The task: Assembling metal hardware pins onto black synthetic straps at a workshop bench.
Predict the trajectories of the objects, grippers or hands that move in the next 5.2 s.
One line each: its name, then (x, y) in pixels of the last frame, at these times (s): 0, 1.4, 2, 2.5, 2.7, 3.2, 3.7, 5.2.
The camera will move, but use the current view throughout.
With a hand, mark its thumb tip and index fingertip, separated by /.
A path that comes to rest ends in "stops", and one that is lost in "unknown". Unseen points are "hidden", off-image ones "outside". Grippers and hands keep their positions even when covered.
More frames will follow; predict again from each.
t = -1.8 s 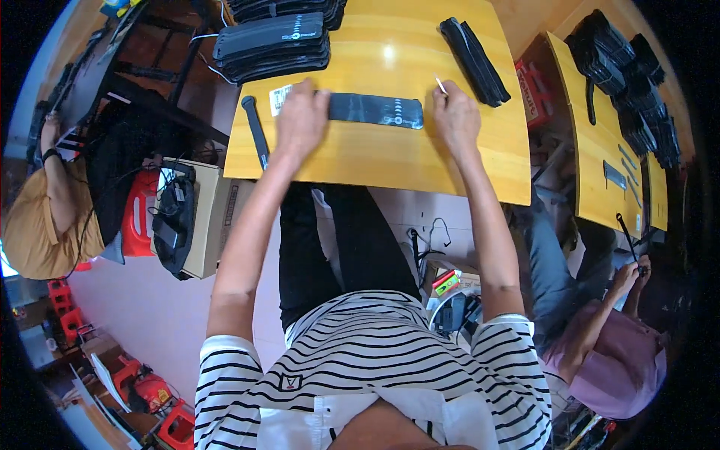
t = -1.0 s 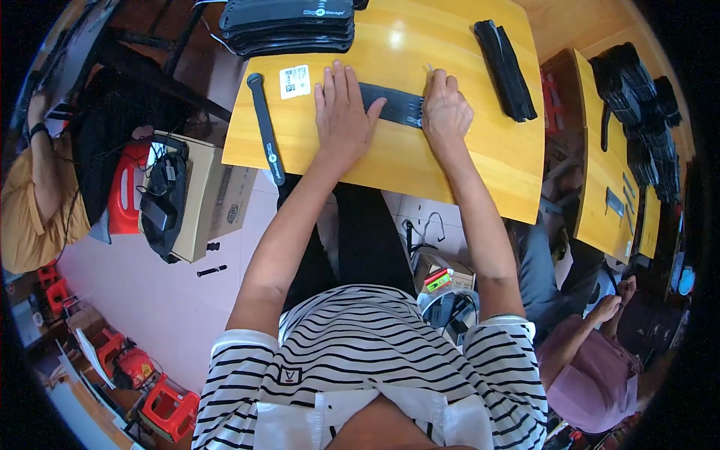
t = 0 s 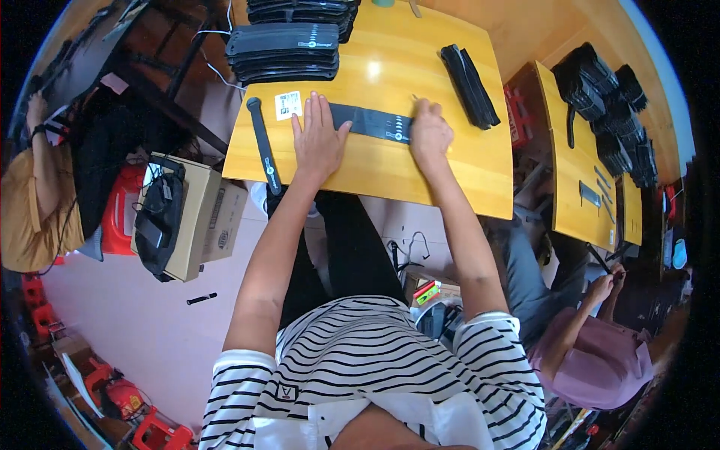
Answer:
yellow-handled awl: (415, 99) (375, 237) (371, 227) (369, 225) (370, 225) (367, 224) (361, 218) (372, 235)
thin stack of black straps: (264, 146) (305, 192) (286, 178) (284, 181) (284, 182) (282, 213) (297, 252) (286, 200)
right hand: (424, 116)/(424, 112) (357, 219)/(353, 211) (378, 231)/(363, 200) (374, 228)/(362, 198) (376, 227)/(363, 196) (373, 234)/(360, 199) (363, 227)/(360, 193) (386, 234)/(359, 211)

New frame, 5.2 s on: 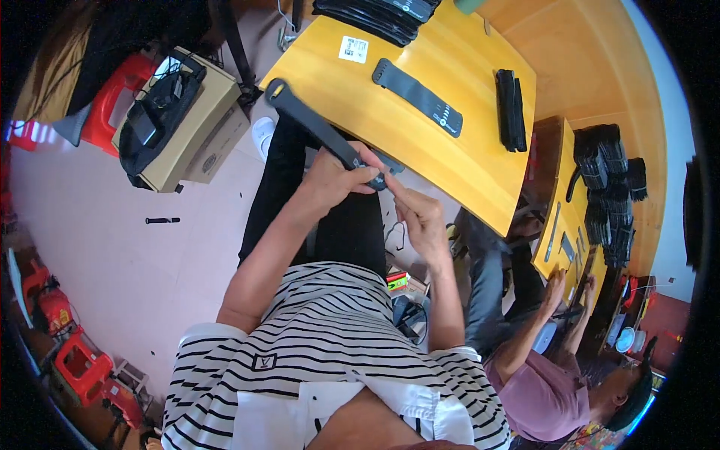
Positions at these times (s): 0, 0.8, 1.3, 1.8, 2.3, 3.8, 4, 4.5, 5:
yellow-handled awl: (396, 200) (395, 203) (400, 209) (398, 217) (399, 226) (478, 241) (536, 248) (527, 257) (519, 242)
thin stack of black straps: (326, 133) (340, 136) (351, 133) (368, 139) (367, 163) (392, 230) (329, 245) (300, 89) (316, 62)
black strap with white logo: hidden hidden hidden hidden hidden (471, 218) (530, 212) (502, 228) (490, 181)
left hand: (376, 171)/(377, 166) (380, 176)/(378, 175) (391, 197)/(384, 200) (385, 202)/(376, 216) (366, 217)/(354, 234) (341, 240)/(319, 259) (252, 248)/(237, 267) (287, 116)/(290, 141) (314, 150)/(329, 168)
right hand: (407, 204)/(394, 171) (405, 216)/(393, 185) (403, 213)/(392, 187) (402, 217)/(388, 196) (375, 226)/(379, 217) (516, 212)/(512, 228) (568, 237)/(562, 246) (542, 236)/(534, 241) (521, 225)/(519, 216)

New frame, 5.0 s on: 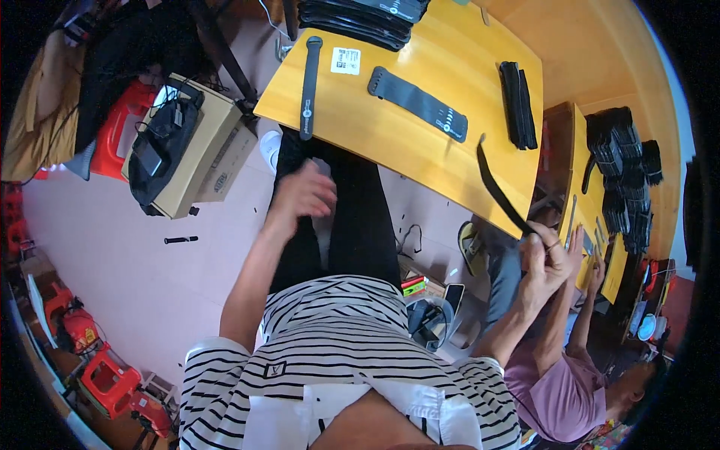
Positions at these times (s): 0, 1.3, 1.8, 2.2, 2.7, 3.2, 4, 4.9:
yellow-handled awl: (529, 254) (479, 197) (473, 146) (474, 148) (474, 147) (471, 145) (471, 142) (472, 138)
black strap with white logo: (497, 191) (414, 144) (412, 116) stops
left hand: (316, 172)/(333, 187) (367, 115)/(373, 113) (366, 91)/(361, 90) (368, 90)/(363, 87) (367, 90)/(362, 89) (364, 91)/(360, 89) (363, 91)/(359, 88) (357, 87)/(354, 87)
right hand: (530, 236)/(529, 227) (466, 171)/(464, 175) (456, 141)/(456, 149) (457, 142)/(458, 149) (457, 141)/(458, 150) (455, 140)/(455, 150) (456, 140)/(455, 151) (458, 140)/(460, 146)

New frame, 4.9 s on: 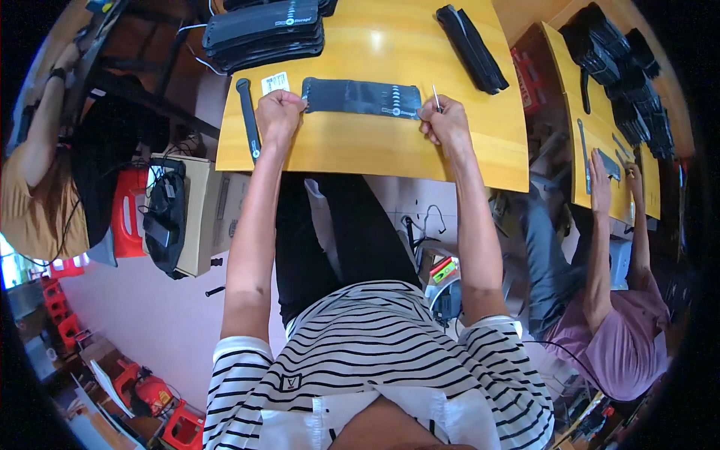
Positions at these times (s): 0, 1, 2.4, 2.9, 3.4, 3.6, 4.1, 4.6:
yellow-handled awl: (436, 102) (405, 62) (384, 243) (363, 237) (364, 233) (364, 232) (358, 227) (351, 222)
thin stack of black straps: (249, 119) (249, 119) (293, 199) (281, 196) (278, 196) (277, 203) (276, 220) (279, 242)
left hand: (303, 102)/(299, 103) (340, 99)/(310, 75) (327, 208)/(339, 201) (324, 208)/(331, 198) (328, 209)/(331, 196) (330, 211)/(332, 197) (329, 209)/(328, 204) (327, 210)/(324, 203)
right hand: (422, 111)/(427, 116) (407, 73)/(412, 66) (372, 213)/(357, 210) (368, 238)/(350, 206) (374, 237)/(354, 204) (374, 235)/(355, 202) (369, 238)/(347, 205) (357, 231)/(348, 198)

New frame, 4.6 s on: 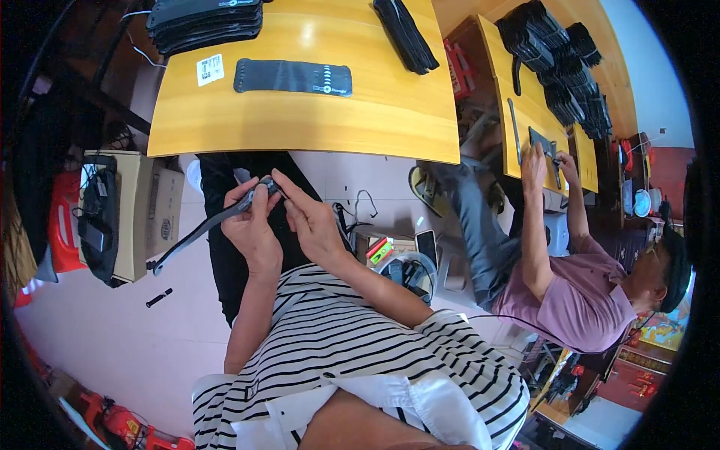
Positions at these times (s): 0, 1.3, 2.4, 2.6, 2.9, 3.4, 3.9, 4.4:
yellow-handled awl: (283, 198) hidden (318, 214) (298, 201) (318, 213) (305, 202) (325, 217) (336, 223)
thin stack of black straps: (212, 223) (224, 170) (239, 163) (249, 151) (250, 156) (252, 155) (253, 157) (255, 150)
left hand: (259, 187)/(255, 181) (262, 191)/(267, 197) (279, 197)/(282, 214) (277, 191)/(281, 212) (283, 197)/(283, 217) (285, 194)/(285, 216) (288, 197)/(282, 217) (290, 197)/(288, 208)
right hand: (290, 207)/(278, 173) (310, 214)/(276, 201) (306, 210)/(285, 191) (308, 207)/(283, 183) (310, 205)/(289, 181) (315, 211)/(287, 185) (310, 203)/(287, 187) (312, 203)/(294, 185)

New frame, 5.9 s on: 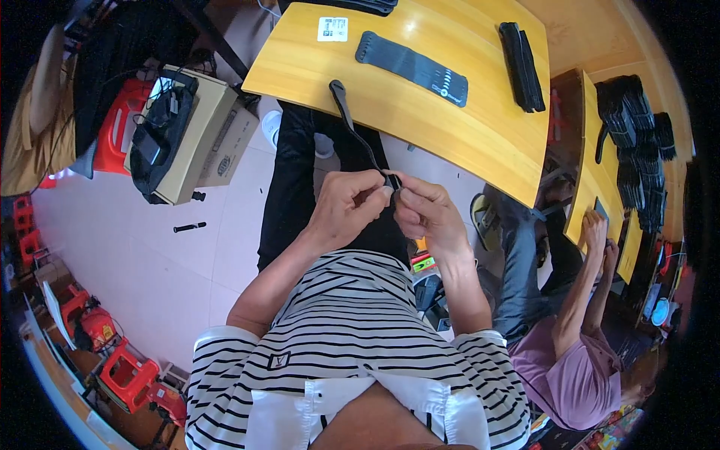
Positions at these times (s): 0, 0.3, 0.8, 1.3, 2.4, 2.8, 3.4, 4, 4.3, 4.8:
yellow-handled awl: (419, 236) (413, 226) (415, 228) (417, 231) (592, 135) (626, 202) (574, 203) (504, 205) (465, 207) (476, 143)
thin stack of black straps: (357, 135) (355, 129) (377, 133) (406, 167) (442, 183) (250, 103) (288, 57) stops
black strap with white logo: hidden hidden hidden hidden (572, 121) (601, 171) (587, 124) (375, 133) (391, 140) (407, 93)
left hand: (385, 190)/(376, 203) (392, 187)/(377, 195) (384, 194)/(366, 205) (403, 210)/(387, 234) (361, 214)/(336, 240) (221, 164)/(230, 195) (277, 111)/(300, 139) (398, 128)/(411, 137) (383, 121)/(396, 127) (353, 64)/(356, 65)
right hand: (406, 193)/(386, 173) (399, 192)/(387, 170) (395, 205)/(391, 187) (408, 206)/(411, 221) (614, 115)/(614, 128) (660, 183)/(654, 201) (604, 174)/(600, 170) (445, 179)/(445, 174) (456, 172)/(447, 183) (463, 119)/(462, 126)

